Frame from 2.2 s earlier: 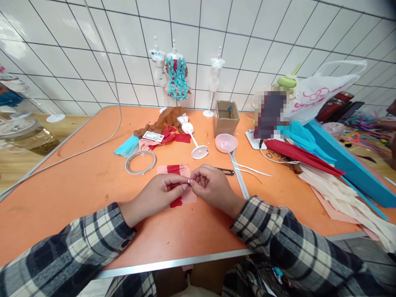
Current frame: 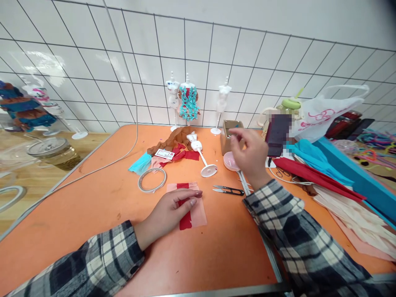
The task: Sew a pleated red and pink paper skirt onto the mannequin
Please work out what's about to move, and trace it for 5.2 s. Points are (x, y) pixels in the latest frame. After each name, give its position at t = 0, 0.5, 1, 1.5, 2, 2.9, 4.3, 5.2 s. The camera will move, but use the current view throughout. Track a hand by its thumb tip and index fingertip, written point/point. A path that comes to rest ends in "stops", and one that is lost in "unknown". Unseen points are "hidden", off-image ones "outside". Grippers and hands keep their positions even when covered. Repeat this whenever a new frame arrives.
right hand: (233, 139)/(228, 134) (199, 190)/(196, 190) (204, 186)/(196, 184) (200, 198)/(197, 199) (204, 187)/(200, 187) (205, 194)/(201, 196) (206, 195)/(201, 194) (212, 197)/(200, 195)

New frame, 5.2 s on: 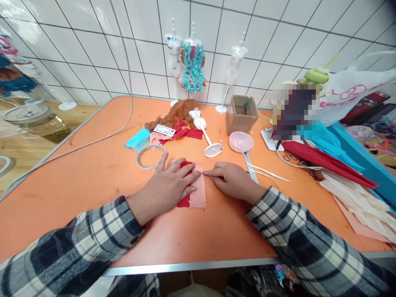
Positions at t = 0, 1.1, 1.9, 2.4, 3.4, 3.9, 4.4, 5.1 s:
left hand: (195, 184)/(201, 174) (197, 187)/(200, 175) (194, 178)/(197, 178) (193, 179)/(196, 181) (189, 179)/(190, 181) (184, 179)/(188, 180) (186, 177)/(186, 180) (187, 177)/(186, 180)
right hand: (213, 177)/(202, 175) (212, 176)/(201, 174) (207, 176)/(206, 175) (204, 177)/(201, 180) (206, 180)/(204, 180) (204, 179)/(202, 178) stops

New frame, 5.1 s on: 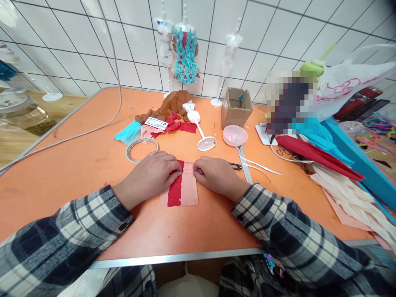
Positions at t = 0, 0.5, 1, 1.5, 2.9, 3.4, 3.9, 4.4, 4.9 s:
red and pink paper piece: (180, 185) (180, 183) (180, 184) (179, 183) (177, 179) (176, 178) (177, 180) (176, 181) (176, 184)
left hand: (179, 171)/(178, 175) (178, 167)/(176, 172) (177, 169)/(190, 173) (175, 171)/(190, 172) (166, 168)/(165, 172) (161, 166)/(158, 169) (173, 177)/(189, 169) (175, 172)/(181, 171) (185, 159)/(181, 161)
right hand: (197, 171)/(197, 173) (198, 167)/(199, 172) (197, 170)/(198, 173) (204, 171)/(192, 169) (203, 171)/(194, 171) (204, 169)/(194, 171) (204, 169)/(193, 170) (205, 162)/(194, 162) (194, 161)/(191, 154)

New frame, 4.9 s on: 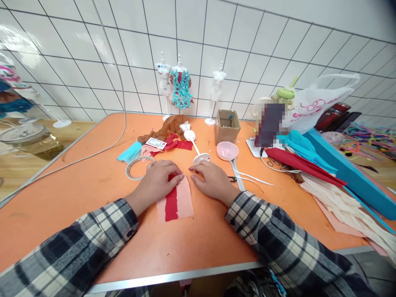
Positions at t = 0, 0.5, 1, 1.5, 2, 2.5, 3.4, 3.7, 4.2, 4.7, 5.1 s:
red and pink paper piece: (175, 200) (187, 196) (185, 192) (190, 196) (193, 196) (192, 190) (188, 192) (183, 194) (179, 195) (183, 194) (182, 192)
left hand: (183, 175)/(180, 177) (191, 182)/(186, 178) (186, 172)/(188, 179) (193, 186)/(188, 188) (196, 188)/(189, 197) (191, 189)/(186, 193) (182, 190)/(179, 185) (179, 190)/(182, 181) (175, 183)/(176, 176) (185, 195)/(188, 193) (182, 191)/(184, 191)
right hand: (191, 176)/(189, 169) (188, 179)/(188, 181) (189, 176)/(187, 169) (186, 178)/(184, 171) (189, 174)/(186, 173) (191, 171)/(188, 170) (197, 184)/(196, 184) (196, 186)/(193, 185) (197, 186)/(194, 187) (207, 174)/(202, 176) (206, 176)/(203, 176)

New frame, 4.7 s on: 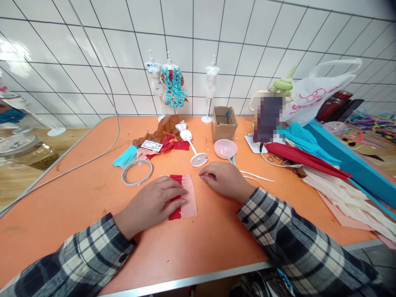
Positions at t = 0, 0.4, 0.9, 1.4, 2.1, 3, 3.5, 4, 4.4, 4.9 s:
red and pink paper piece: (181, 197) (181, 196) (180, 195) (178, 194) (179, 193) (180, 187) stops
left hand: (183, 199)/(187, 195) (180, 194)/(183, 194) (174, 194)/(174, 198) (172, 192)/(173, 195) (169, 189)/(166, 191) (191, 205)/(194, 194) (187, 202)/(194, 192) (187, 200)/(194, 188) (188, 204)/(194, 192) (188, 204)/(193, 190)
right hand: (205, 175)/(201, 177) (204, 177)/(202, 177) (192, 188)/(192, 187) (194, 187)/(193, 188) (197, 184)/(195, 188) (197, 186)/(196, 187) (200, 186)/(192, 185) (202, 190)/(196, 191) (202, 186)/(193, 184) (196, 182)/(193, 183)

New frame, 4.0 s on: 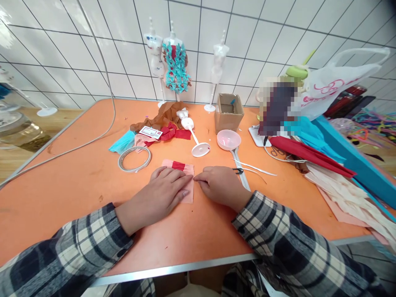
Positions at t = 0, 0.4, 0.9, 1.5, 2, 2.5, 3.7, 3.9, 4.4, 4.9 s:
red and pink paper piece: (180, 176) (180, 176) (181, 176) (182, 176) (182, 189) (182, 189) (181, 184) (180, 184) (181, 184) (178, 189)
thin white tape strip: (255, 172) (255, 172) (255, 172) (255, 172) (255, 172) (255, 172) (255, 172) (255, 172) (220, 176) (181, 180)
left hand: (186, 190)/(193, 179) (187, 193)/(194, 182) (188, 194)/(193, 181) (188, 196)/(194, 179) (180, 179)/(182, 178) (186, 179)/(185, 180) (178, 174)/(180, 174) (180, 176)/(182, 177) (180, 179)/(184, 180) (181, 173)/(184, 180)
right hand: (202, 181)/(195, 182) (202, 177)/(193, 174) (195, 173)/(193, 174) (201, 170)/(195, 170) (198, 176)/(195, 176) (198, 176)/(196, 179) (239, 156)/(234, 154) (253, 169)/(251, 171) (248, 165)/(247, 167) (193, 176)/(184, 180)

